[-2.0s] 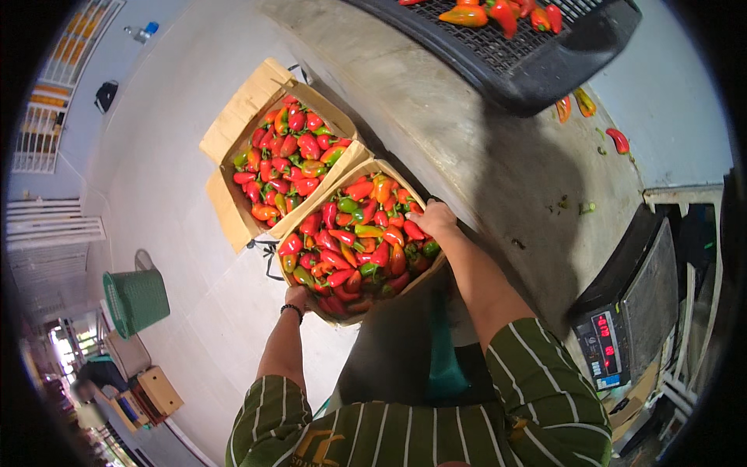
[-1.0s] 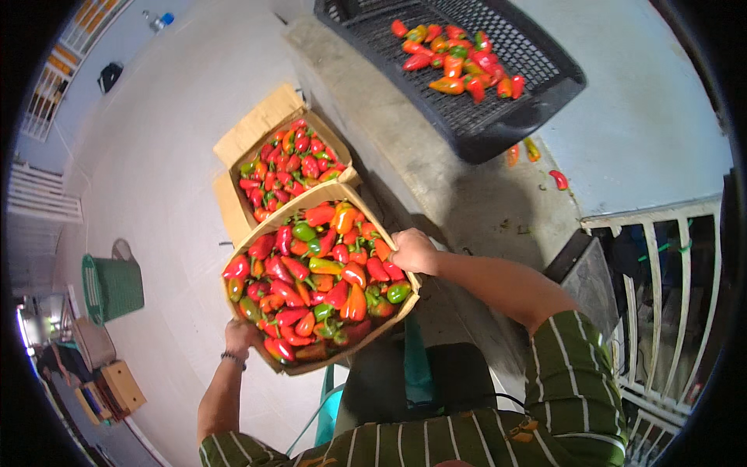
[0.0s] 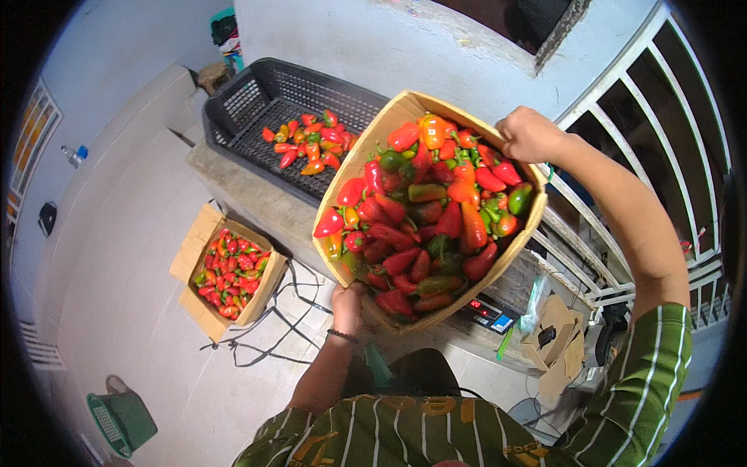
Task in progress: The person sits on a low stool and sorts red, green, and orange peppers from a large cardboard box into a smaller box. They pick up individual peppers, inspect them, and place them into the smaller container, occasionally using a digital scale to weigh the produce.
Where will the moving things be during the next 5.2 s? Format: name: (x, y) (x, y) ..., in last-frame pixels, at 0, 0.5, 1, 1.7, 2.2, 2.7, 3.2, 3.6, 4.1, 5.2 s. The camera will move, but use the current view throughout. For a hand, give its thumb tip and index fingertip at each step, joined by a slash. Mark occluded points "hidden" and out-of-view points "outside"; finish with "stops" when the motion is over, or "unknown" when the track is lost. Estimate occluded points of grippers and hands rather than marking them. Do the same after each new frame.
green-handled knife: (505, 342) (505, 342) (505, 342) (505, 342) (505, 342) (505, 342) (505, 342) (505, 342) (505, 336) (453, 372)
teal plastic stool: (378, 368) (378, 368) (378, 368) (372, 379) (383, 378) (383, 363) (388, 352) (389, 357) (399, 369) (399, 369)
left hand: (361, 288)/(363, 278) (387, 285)/(382, 272) (384, 261)/(386, 256) (309, 362)/(310, 365) (294, 366)/(291, 369) (330, 333)/(326, 330) (320, 332)/(316, 328) (326, 306)/(322, 302) (311, 309)/(309, 312) (422, 337)/(428, 325)
right hand: (510, 147)/(511, 141) (481, 152)/(481, 148) (494, 272)/(507, 250) (443, 418)/(444, 418) (471, 420)/(471, 423) (429, 394)/(432, 393) (428, 383)/(432, 380) (430, 383)/(435, 379) (496, 346)/(507, 340) (436, 363)/(439, 351)

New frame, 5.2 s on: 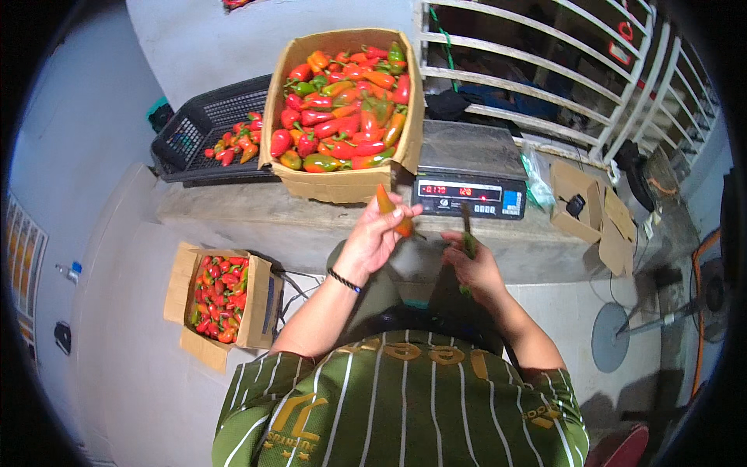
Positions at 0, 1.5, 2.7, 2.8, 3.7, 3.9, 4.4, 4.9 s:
green-handled knife: (468, 242) (417, 258) (491, 305) (497, 308) (581, 248) (588, 261) (594, 258) (574, 260)
orange-green pepper: (392, 211) (405, 264) (318, 194) (266, 155) hidden hidden hidden hidden
left hand: (398, 212)/(398, 196) (417, 273)/(412, 266) (324, 203)/(322, 200) (277, 169)/(278, 178) (223, 287)/(221, 284) (215, 289)/(215, 286) (243, 275)/(236, 274) (237, 289)/(233, 289)
right hand: (446, 253)/(445, 241) (415, 270)/(417, 259) (460, 276)/(455, 263) (476, 270)/(473, 258) (610, 256)/(603, 254) (609, 261)/(607, 262) (585, 241)/(593, 223) (578, 224)/(594, 220)

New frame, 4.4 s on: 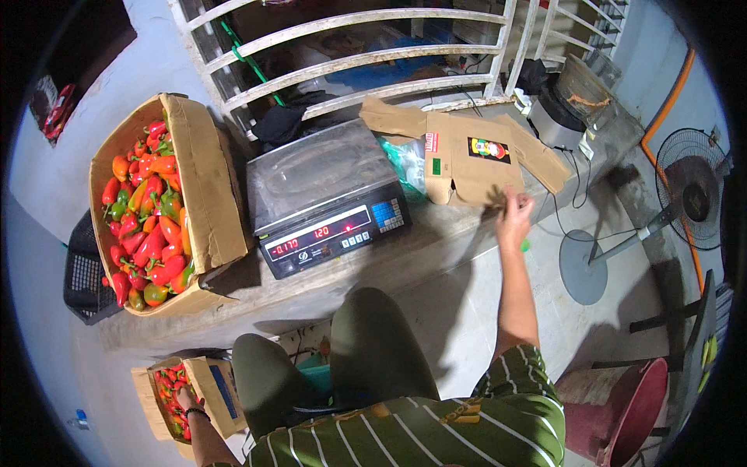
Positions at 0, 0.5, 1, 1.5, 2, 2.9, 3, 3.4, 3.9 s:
green-handled knife: (522, 238) (495, 253) (466, 268) (435, 283) (370, 331) (262, 325) (254, 333) (316, 326) (349, 311)
small shallow cardboard box with lid: (476, 159) (495, 148) (487, 149) stops
small red pepper: hidden hidden hidden hidden hidden (222, 320) (238, 332) (221, 342) hidden
left hand: (185, 385)/(181, 384) (189, 397)/(187, 397) (202, 399)/(199, 397) (158, 338)/(137, 326) (188, 257)/(181, 239) (204, 317)/(223, 313) (218, 324)/(240, 325) (212, 343)/(216, 339) (152, 316)/(153, 316)
right hand: (505, 211)/(508, 187) (491, 187)/(510, 173) (422, 171)/(423, 156) (414, 242)/(426, 222) (340, 293)/(336, 281) (251, 341)/(239, 310) (249, 347)/(237, 320) (301, 338)/(297, 322) (330, 321)/(328, 307)

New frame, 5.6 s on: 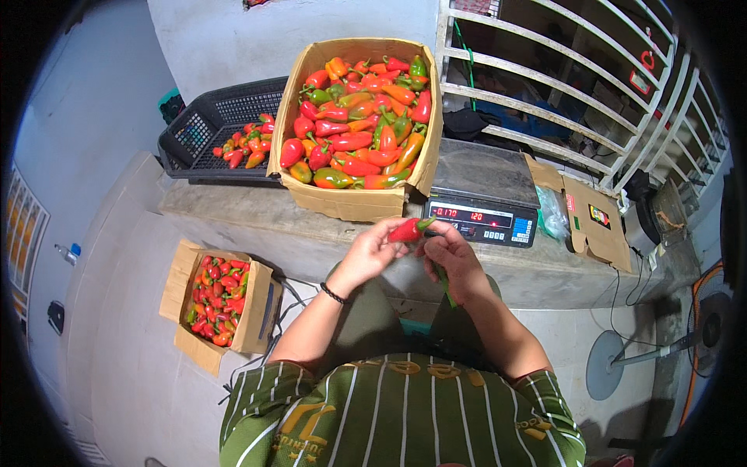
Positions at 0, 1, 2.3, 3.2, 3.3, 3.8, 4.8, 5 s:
green-handled knife: (441, 276) (420, 295) (453, 271) (467, 317) (462, 313) (459, 288) (456, 236) (452, 277)
red pepper with green stem: (407, 231) (392, 300) (354, 298) hidden hidden hidden hidden hidden
red pepper with green top: hidden hidden hidden hidden hidden (346, 117) (357, 279) (301, 233)
left hand: (399, 245)/(404, 219) (390, 318)/(412, 297) (360, 323)/(366, 312) (325, 121)/(331, 103) (337, 124)/(335, 107) (334, 121)/(348, 105) (377, 294)/(371, 283) (307, 237)/(306, 236)
right hand: (427, 246)/(422, 230) (408, 303)/(396, 291) (445, 284)/(446, 271) (454, 291)/(448, 283) (452, 292)/(447, 281) (447, 272)/(442, 250) (448, 253)/(447, 236) (453, 286)/(456, 267)

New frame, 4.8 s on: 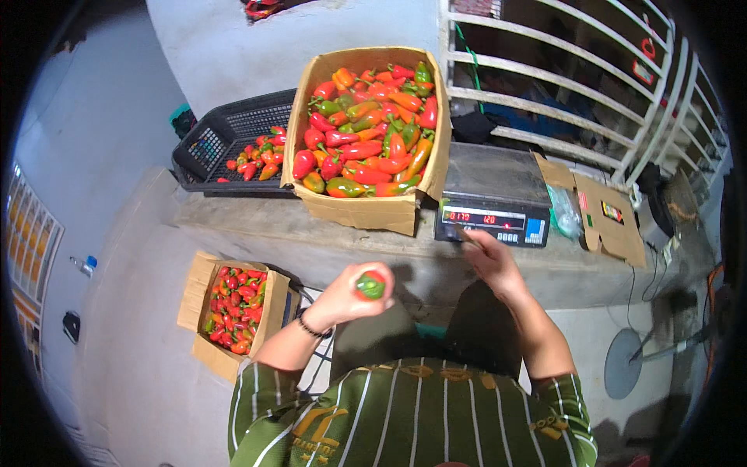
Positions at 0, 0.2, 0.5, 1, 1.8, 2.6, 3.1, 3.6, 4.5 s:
green-handled knife: (469, 239) (467, 281) (469, 285) (475, 284) (442, 268) (470, 283) hidden hidden (433, 274)
red pepper with green top: (371, 285) (316, 241) (252, 110) hidden hidden hidden hidden hidden hidden
long orange-red pepper: hidden hidden hidden hidden (413, 251) (353, 280) (300, 258) hidden hidden
left hand: (391, 299)/(385, 289) (322, 245)/(321, 244) (248, 115)/(248, 106) (426, 156)/(412, 150) (420, 268)/(422, 252) (345, 287)/(369, 273) (299, 247)/(302, 248) (384, 120)/(381, 114) (368, 224)/(398, 233)
right hand: (462, 256)/(460, 240) (468, 289)/(471, 271) (467, 297)/(470, 280) (474, 294)/(474, 280) (441, 280)/(447, 259) (469, 288)/(474, 296) (479, 295)/(483, 305) (473, 289)/(475, 299) (436, 283)/(445, 276)

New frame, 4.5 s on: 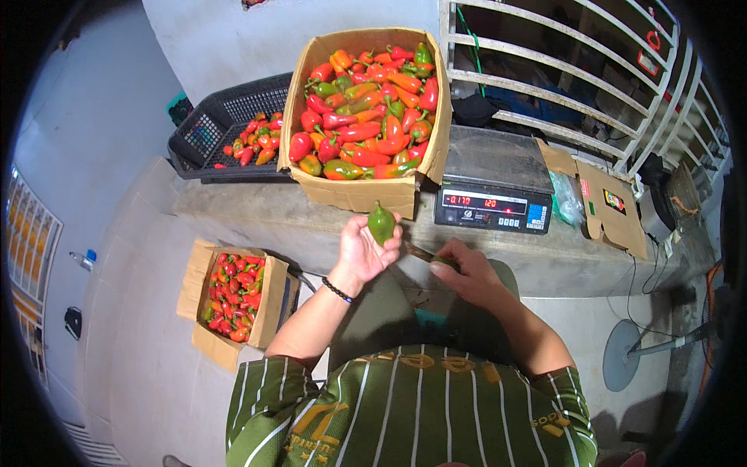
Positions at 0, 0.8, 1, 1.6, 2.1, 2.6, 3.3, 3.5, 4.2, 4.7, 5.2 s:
green-handled knife: (432, 258) (423, 292) (455, 270) (468, 275) (470, 273) (467, 265) (464, 253) (462, 248) (425, 264) (417, 249) (416, 272)
green pepper: (381, 224) (399, 294) (364, 293) (239, 127) hidden hidden hidden hidden hidden hidden hidden
large red pepper: hidden hidden hidden hidden hidden hidden (376, 80) (389, 110) (410, 245) (409, 258) (404, 274)
left hand: (365, 207)/(396, 216) (392, 270)/(401, 298) (359, 270)/(375, 291) (236, 136)/(241, 129) (381, 102)/(392, 93) (385, 115)/(386, 111) (390, 87)/(372, 79) (372, 115)/(374, 90) (396, 226)/(413, 230) (423, 268)/(418, 249) (419, 291)/(412, 290)
right hand: (435, 267)/(443, 260) (423, 290)/(436, 283) (449, 278)/(460, 276) (470, 282)/(478, 283) (473, 281)/(479, 281) (461, 269)/(467, 272) (464, 263)/(465, 268) (465, 261)/(465, 243) (422, 272)/(416, 240) (425, 260)/(422, 245) (419, 282)/(418, 260)

